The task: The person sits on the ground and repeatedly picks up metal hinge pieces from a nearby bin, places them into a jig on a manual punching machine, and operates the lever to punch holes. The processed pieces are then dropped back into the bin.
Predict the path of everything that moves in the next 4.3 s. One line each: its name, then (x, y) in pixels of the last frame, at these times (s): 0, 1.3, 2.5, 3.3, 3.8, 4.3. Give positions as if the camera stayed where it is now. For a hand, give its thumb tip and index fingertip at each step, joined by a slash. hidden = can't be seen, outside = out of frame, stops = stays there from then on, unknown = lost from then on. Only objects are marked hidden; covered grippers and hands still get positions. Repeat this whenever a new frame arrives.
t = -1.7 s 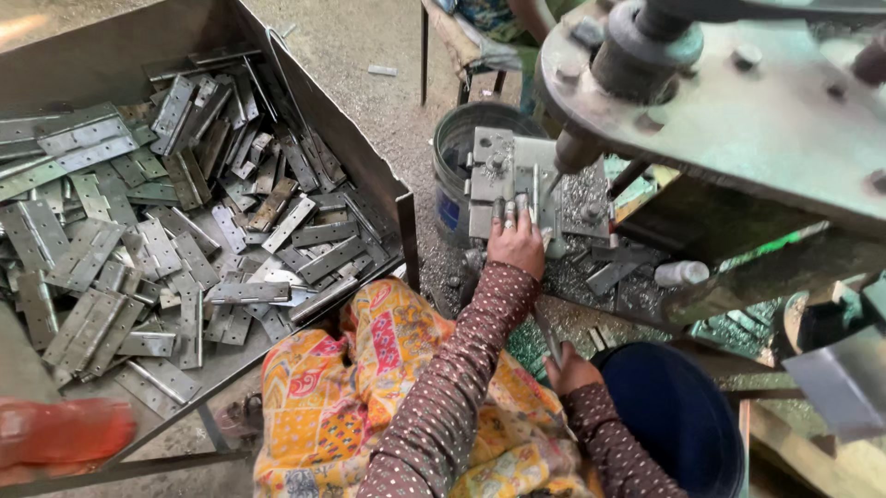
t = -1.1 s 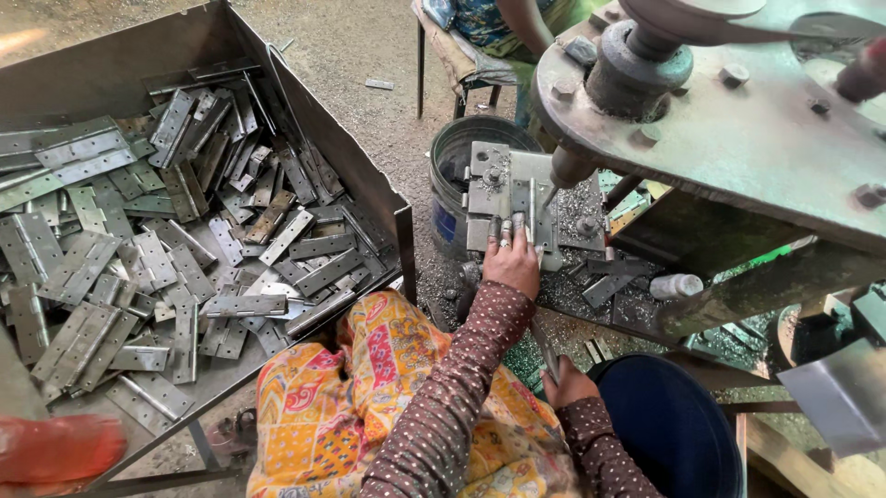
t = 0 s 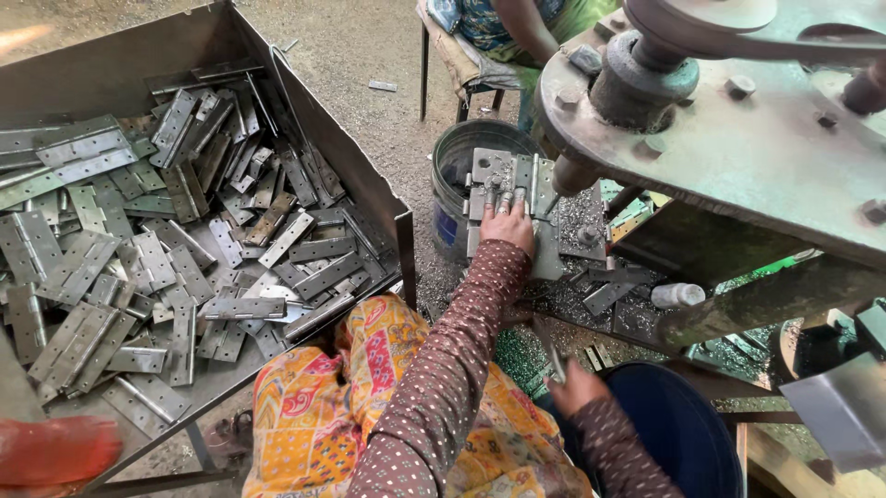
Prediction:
steel butt hinge: (533, 187) (496, 238) (538, 237) (533, 229) (537, 194) (536, 186)
metal machine lever handle: (547, 344) (573, 338) (549, 355) stops
left hand: (525, 224)/(524, 219) (554, 249)/(551, 238) (535, 274)/(528, 259) (532, 267)/(526, 255) (532, 251)/(530, 237) (533, 231)/(529, 217)
right hand: (545, 378)/(567, 372) (594, 328)/(607, 315) (544, 385)/(563, 374) (549, 376)/(572, 363) (547, 383)/(567, 370) (552, 375)/(575, 371)

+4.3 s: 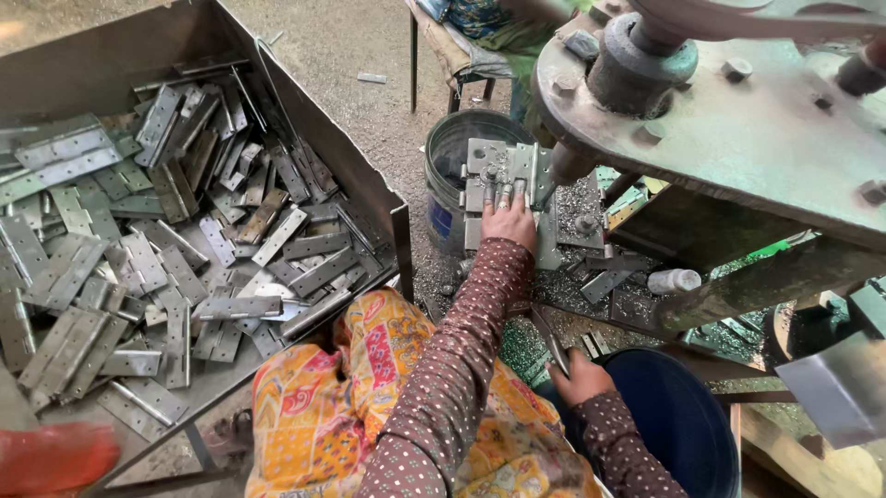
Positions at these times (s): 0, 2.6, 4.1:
steel butt hinge: (532, 177) (539, 160) (539, 160)
tarnished steel butt hinge: (280, 237) (227, 204) (550, 253)
metal machine lever handle: (550, 339) (574, 310) (578, 300)
left hand: (530, 221)/(525, 208) (245, 241)/(221, 224) (542, 279)/(546, 261)
right hand: (549, 365)/(572, 360) (605, 318)/(610, 312) (593, 310)/(597, 305)

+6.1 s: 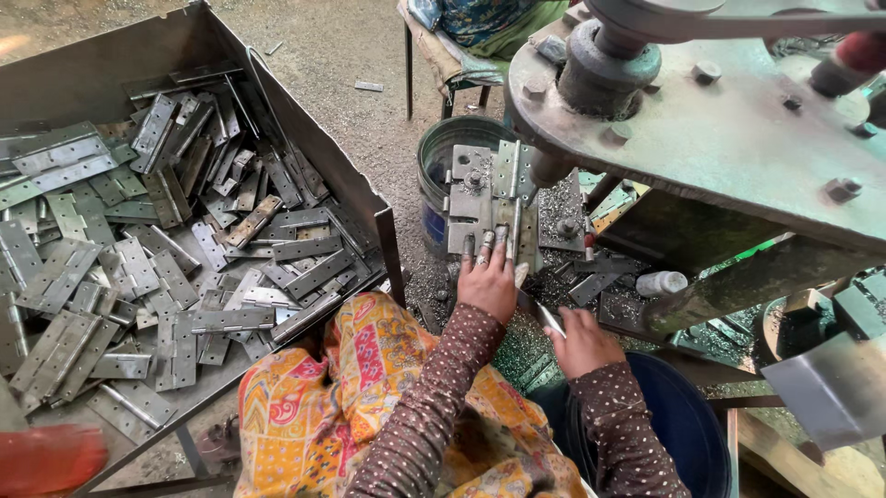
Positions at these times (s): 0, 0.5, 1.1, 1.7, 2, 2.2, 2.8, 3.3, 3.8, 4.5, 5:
tarnished steel butt hinge: (515, 232) (518, 227) (515, 211) (513, 211) (514, 194) (512, 180) (517, 185) (512, 178) (518, 240) (485, 231) (517, 230)
metal machine lever handle: (547, 317) (534, 347) (538, 339) (532, 347) (541, 330) (538, 334) (537, 345) (530, 352) (555, 327) stops
left hand: (509, 273)/(505, 262) (508, 265)/(505, 253) (512, 254)/(505, 247) (507, 256)/(503, 248) (516, 239)/(510, 228) (516, 240)/(510, 231) (514, 241)/(510, 233) (510, 219)/(505, 218) (518, 278)/(513, 266) (504, 243)/(506, 219) (520, 257)/(512, 235)
right hand: (553, 330)/(567, 313) (536, 374)/(554, 366) (538, 366)/(561, 360) (530, 375)/(545, 367) (536, 362)/(560, 354) (530, 369)/(552, 367) (528, 375)/(544, 365) (529, 377)/(548, 367) (564, 306)/(586, 293) (579, 309)/(596, 295) (564, 319)/(585, 302)

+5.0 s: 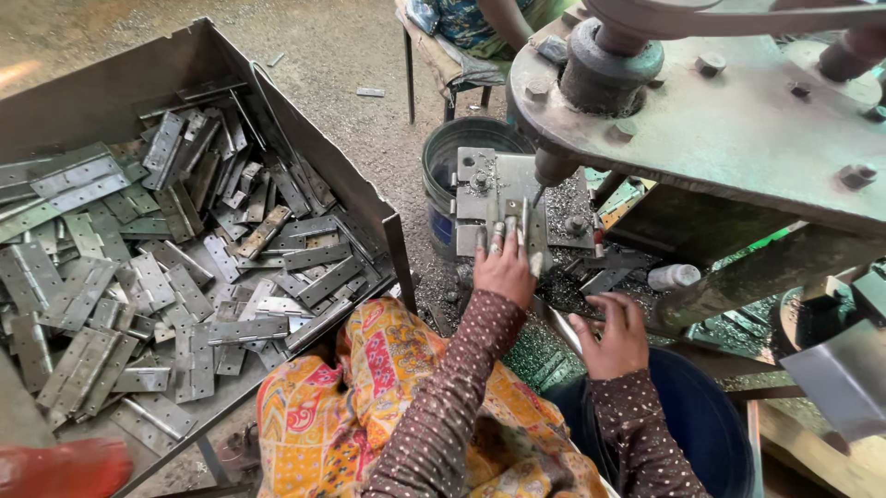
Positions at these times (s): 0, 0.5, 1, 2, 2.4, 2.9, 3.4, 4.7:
tarnished steel butt hinge: (523, 232) (525, 228) (520, 211) (524, 190) (524, 178) (522, 171) stops
steel butt hinge: (330, 281) (330, 281) (330, 281) (330, 281) (330, 281) (330, 281) (325, 267) (489, 230)
metal machine lever handle: (562, 326) (546, 347) (544, 350) (560, 331) (548, 351) (567, 311) stops
left hand: (527, 260)/(518, 238) (523, 258)/(516, 244) (520, 247)/(514, 233) (521, 241)/(520, 231) (523, 234)/(517, 226) (392, 276)/(382, 267) (327, 268)/(324, 259) (494, 250)/(473, 221)
right hand: (573, 321)/(594, 303) (546, 378)/(563, 365) (546, 375)/(564, 365) (556, 368)/(581, 359) (548, 382)/(566, 372) (593, 315)/(609, 304) (606, 293)/(620, 284) (571, 320)/(584, 308)

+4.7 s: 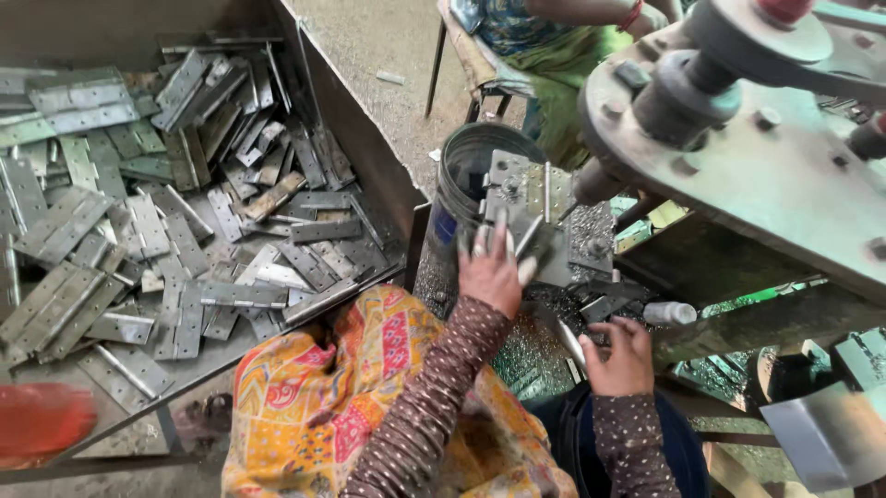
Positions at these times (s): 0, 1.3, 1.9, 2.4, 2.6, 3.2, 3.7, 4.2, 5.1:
steel butt hinge: (523, 242) (552, 248) (547, 229) (545, 231) (548, 231) (552, 211) (550, 213) (550, 197) (556, 271)
metal machine lever handle: (569, 339) (545, 371) (546, 369) (552, 355) (542, 368) (551, 355) (543, 366) (561, 342) (580, 346)
left hand: (526, 263)/(509, 231) (543, 290)/(540, 274) (543, 263)/(541, 252) (542, 266)/(539, 256) (541, 270)/(537, 261) (541, 259)/(538, 247) (541, 260)/(540, 248) (542, 243)/(539, 237) (532, 294)/(537, 274)
right hand: (583, 343)/(596, 333) (540, 395)/(561, 380) (544, 393)/(561, 381) (546, 384)/(566, 376) (535, 397)/(555, 384) (544, 385)/(565, 377) (539, 386)/(560, 383) (550, 372)/(574, 368) (600, 329)/(614, 321)

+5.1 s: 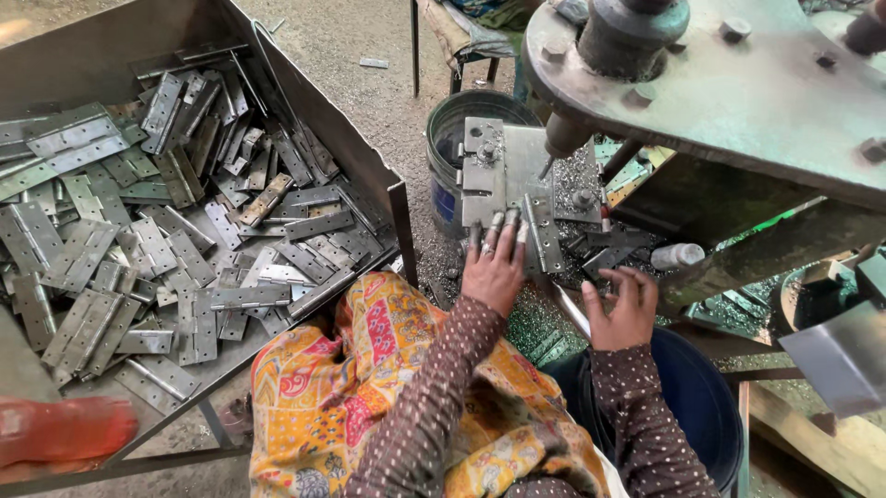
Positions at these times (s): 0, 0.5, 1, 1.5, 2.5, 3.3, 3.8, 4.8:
steel butt hinge: (537, 234) (566, 204) (518, 209) (530, 213) (526, 190) (530, 179) (529, 179) (499, 165)
metal machine lever handle: (570, 308) (570, 308) (570, 308) (570, 308) (544, 331) (557, 311) (546, 332) (556, 306)
left hand: (515, 261)/(518, 240) (546, 226)/(539, 216) (518, 241)/(496, 225) (528, 240)/(521, 230) (526, 230)/(521, 221) (527, 223)/(522, 215) (530, 225)/(525, 218) (408, 268)/(403, 257)
right hand: (585, 288)/(602, 278) (590, 293)/(609, 283) (589, 293)/(601, 286) (578, 306)/(591, 297) (541, 362)/(560, 355) (548, 343)/(574, 334) (546, 358)/(568, 344) (572, 307)/(588, 299)

